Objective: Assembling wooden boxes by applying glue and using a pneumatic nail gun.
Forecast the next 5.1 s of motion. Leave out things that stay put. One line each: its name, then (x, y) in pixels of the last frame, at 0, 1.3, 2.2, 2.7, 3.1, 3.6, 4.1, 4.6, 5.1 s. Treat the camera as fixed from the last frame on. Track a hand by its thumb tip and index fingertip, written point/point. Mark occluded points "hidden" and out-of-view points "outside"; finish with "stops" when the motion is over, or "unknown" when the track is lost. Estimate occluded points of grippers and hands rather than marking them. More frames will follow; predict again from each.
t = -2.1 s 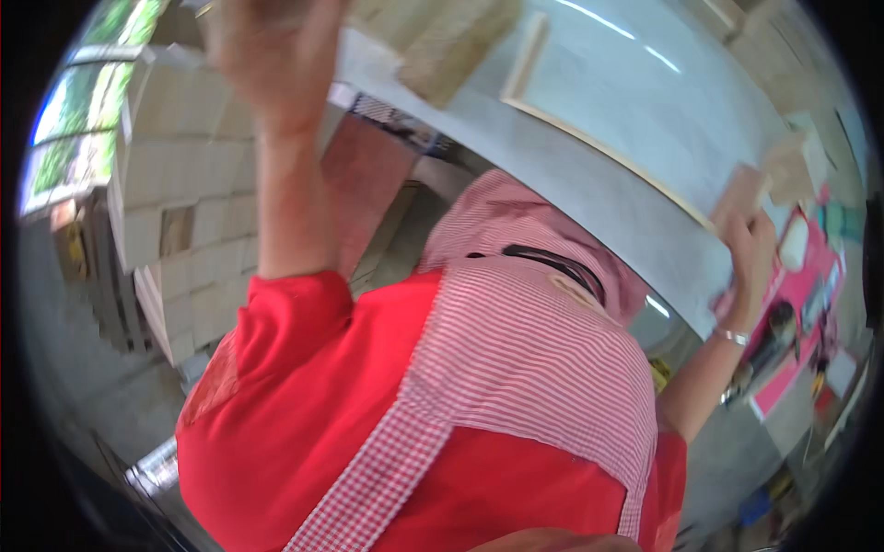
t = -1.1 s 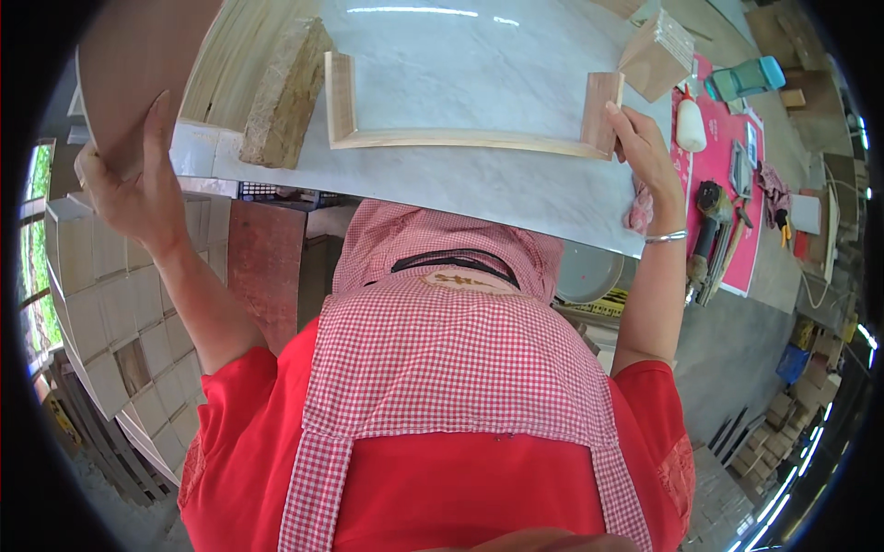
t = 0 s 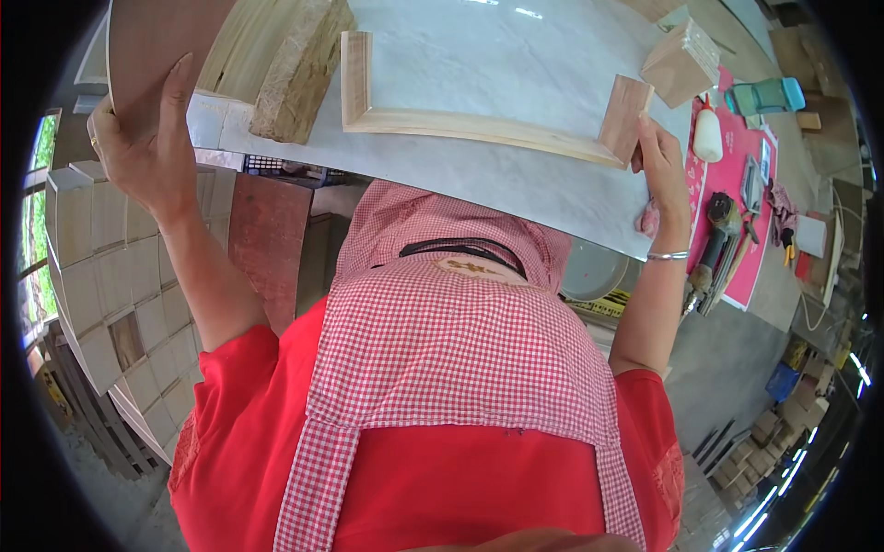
wooden box frame: (490, 131) (459, 158) (473, 155) (476, 129) (520, 156) (520, 156) (520, 156) (520, 156) hidden
long wooden side plank: (163, 48) (171, 28) (193, 12) (309, 4) (484, 88) (527, 111) (512, 96) (490, 87) (495, 85)
left hand: (184, 65)/(142, 79) (193, 56)/(146, 67) (203, 56)/(158, 64) (285, 28)/(235, 8) (448, 75)/(432, 18) (488, 100)/(478, 47) (590, 188)/(654, 111) (569, 174)/(614, 106) (574, 174)/(616, 109)
right hand: (635, 116)/(623, 137) (561, 237)/(571, 217) (567, 236)/(580, 208) (570, 196)/(574, 187) (603, 198)/(603, 190) (627, 186)/(614, 180) (614, 178)/(612, 178) (625, 206)/(636, 188) (576, 191)/(600, 162)

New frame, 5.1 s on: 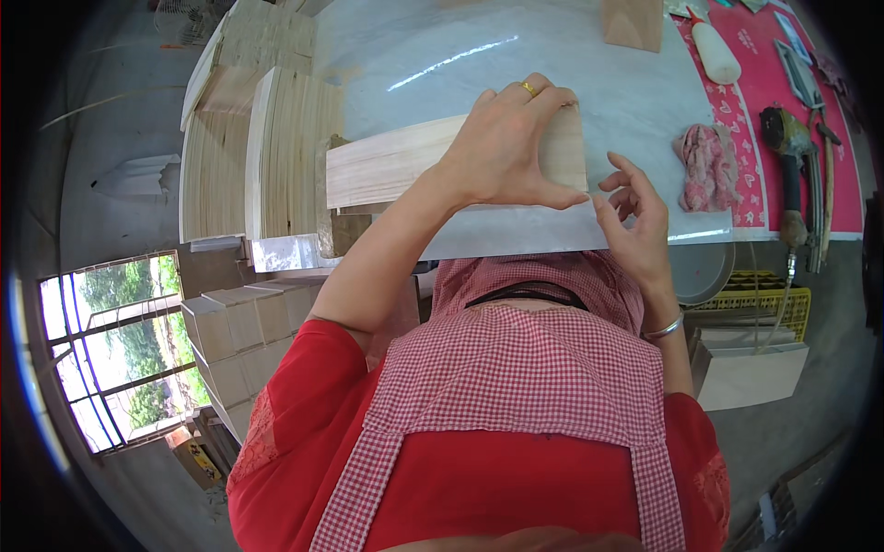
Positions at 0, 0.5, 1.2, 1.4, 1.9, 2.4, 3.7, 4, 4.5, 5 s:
wooden box frame: hidden hidden hidden hidden (579, 155) (578, 149) (581, 157) (509, 175) (397, 211) (408, 202)
pneumatic nail gun: (790, 157) (790, 157) (790, 157) (790, 157) (790, 157) (790, 157) (790, 157) (790, 157) (794, 142) (789, 138)
left hand: (570, 193)/(572, 104) (568, 193)/(569, 105) (570, 190)/(569, 105) (569, 192)/(568, 108) (563, 191)/(563, 109) (561, 192)/(561, 110) (563, 196)/(566, 108) (566, 195)/(564, 111) (585, 181)/(576, 102) (589, 179)/(581, 99)
right hand: (598, 203)/(609, 160) (586, 206)/(592, 161) (578, 230)/(590, 185) (576, 231)/(588, 185) (584, 189)/(596, 132) (588, 260)/(601, 180) (575, 211)/(587, 186) (692, 187)/(714, 154) (787, 189)/(807, 164) (792, 203)/(801, 188)

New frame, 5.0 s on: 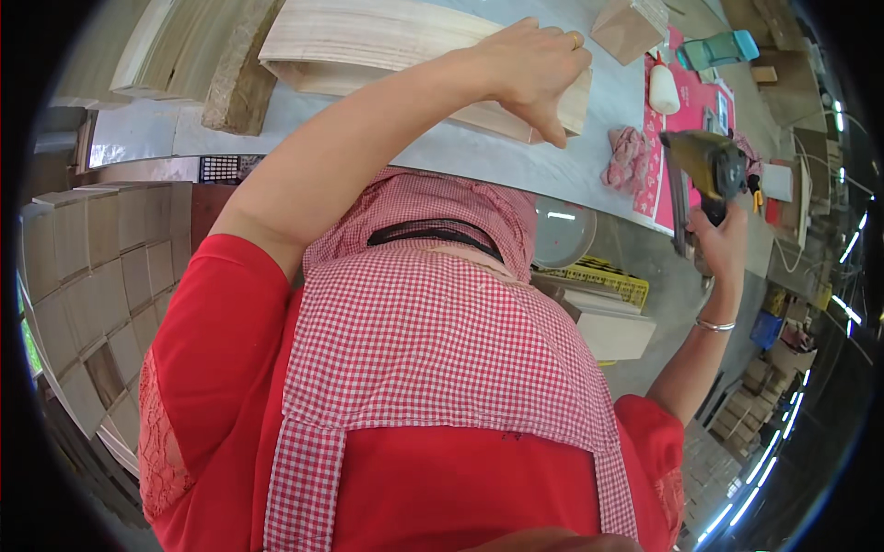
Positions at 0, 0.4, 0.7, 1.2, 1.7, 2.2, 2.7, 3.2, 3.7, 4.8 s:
wooden box frame: (345, 80) (356, 76) (353, 76) (353, 83) (353, 91) (456, 115) (552, 127) (523, 114) (533, 114) (536, 118)
long wooden side plank: (421, 39) (421, 39) (424, 40) (426, 42) (424, 45) (434, 54) (549, 69) (544, 68) (562, 70) (554, 70)
pneumatic nail gun: (704, 172) (680, 164) (676, 157) (690, 122) (679, 102) (712, 141) (730, 146) (693, 61) outside (595, 23)
left hand: (549, 129)/(573, 67) (557, 130)/(575, 71) (561, 133)/(574, 72) (560, 135)/(569, 69) (557, 140)/(567, 72) (444, 152)/(448, 115) (521, 152)/(524, 115) (429, 95)/(430, 8) (444, 106)/(441, 14) (448, 101)/(443, 14)
right hand: (692, 212)/(700, 206) (673, 200)/(688, 165) (666, 191)/(688, 162) (677, 153)/(689, 129) (675, 134)/(678, 109) (691, 174)/(710, 142) (713, 188)/(741, 157) (693, 115)/(704, 62) (631, 44)/outside (625, 89)/(616, 48)

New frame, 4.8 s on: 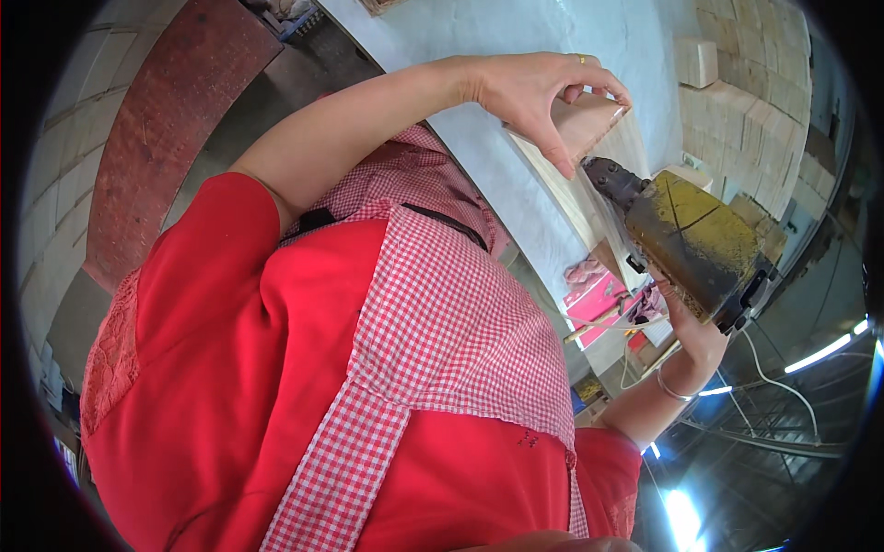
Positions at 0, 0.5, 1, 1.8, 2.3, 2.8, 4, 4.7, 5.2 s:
wooden box frame: (569, 200) (568, 198) (569, 200) (563, 190) (548, 137) (550, 126) (552, 140) stops
long wooden side plank: (615, 186) (618, 207) (620, 204) (613, 184) (609, 105) (603, 98) (605, 108) (597, 83) (597, 83)
pneumatic nail gun: (688, 241) (711, 214) (721, 188) (716, 271) (611, 287) (604, 299) stops
white glue bottle with red nozzle: hidden hidden hidden hidden (646, 236) (646, 236) (644, 230) (622, 196) (606, 156)
left hand: (559, 169)/(622, 105) (557, 171)/(621, 103) (556, 171)/(621, 104) (531, 152)/(592, 84) (563, 35)/(499, 33) outside (546, 68)/(505, 81) (506, 195)/(528, 178) (496, 192)/(509, 173)
right hand: (658, 281)/(677, 256) (669, 261)/(695, 228) (683, 220)/(717, 191) (694, 279)/(703, 277) (591, 296)/(613, 294) (598, 244)/(604, 234) (635, 214)/(641, 230) (604, 196)/(653, 180) (586, 152)/(641, 135)

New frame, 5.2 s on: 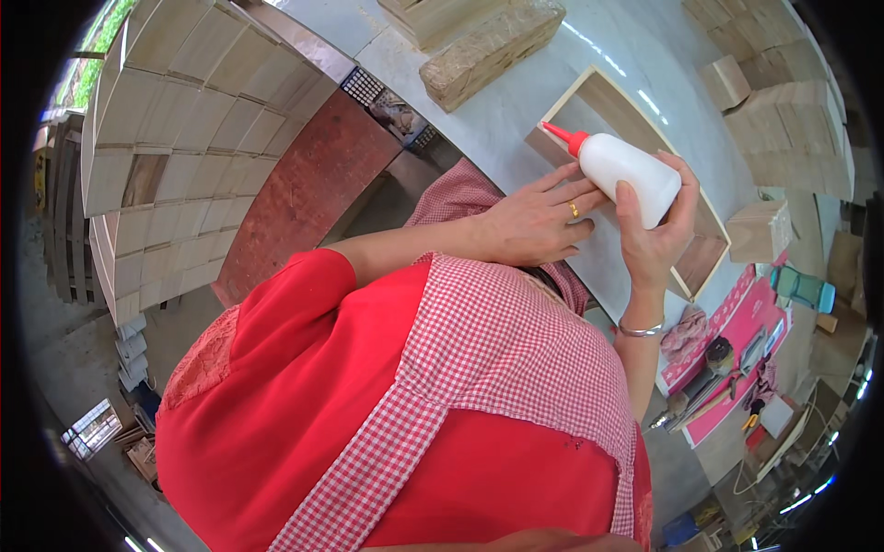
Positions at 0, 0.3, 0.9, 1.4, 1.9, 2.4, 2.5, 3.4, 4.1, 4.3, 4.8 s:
white glue bottle with red nozzle: (624, 175) (637, 154) (691, 187) (723, 212) (748, 286) (744, 313) (740, 320) (637, 206) (681, 273) (696, 310) (712, 359)
right hand: (618, 184)/(662, 156) (632, 160)/(674, 141) unknown

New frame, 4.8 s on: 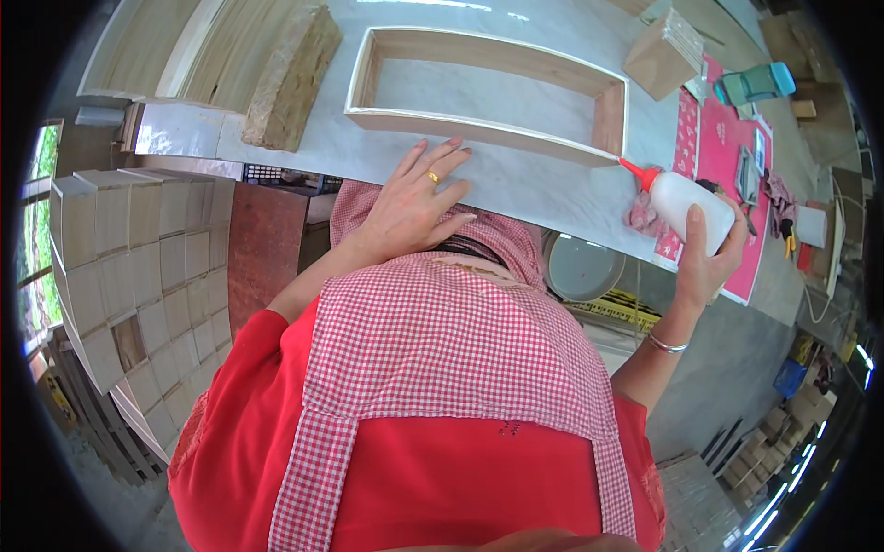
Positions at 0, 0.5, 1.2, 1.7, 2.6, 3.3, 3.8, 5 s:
white glue bottle with red nozzle: (687, 207) (712, 155) (698, 131) stops
wide plywood panel: hidden hidden (607, 361) (618, 364) (485, 55) (472, 78) (489, 89) (498, 88)
left hand: (467, 217)/(464, 189) (446, 216)/(447, 188) (408, 188)/(417, 165) (417, 180)/(431, 165) (351, 144)/(335, 126) (355, 120)/(346, 107) (348, 121)/(336, 110) (337, 123)/(334, 114)
right hand: (696, 205)/(718, 195) (705, 158)/(725, 172) (657, 346)/(646, 370) (620, 351)/(615, 386) (588, 144)/(584, 34) (550, 130)/(519, 41) (537, 135)/(514, 53) (621, 168)/(627, 173)

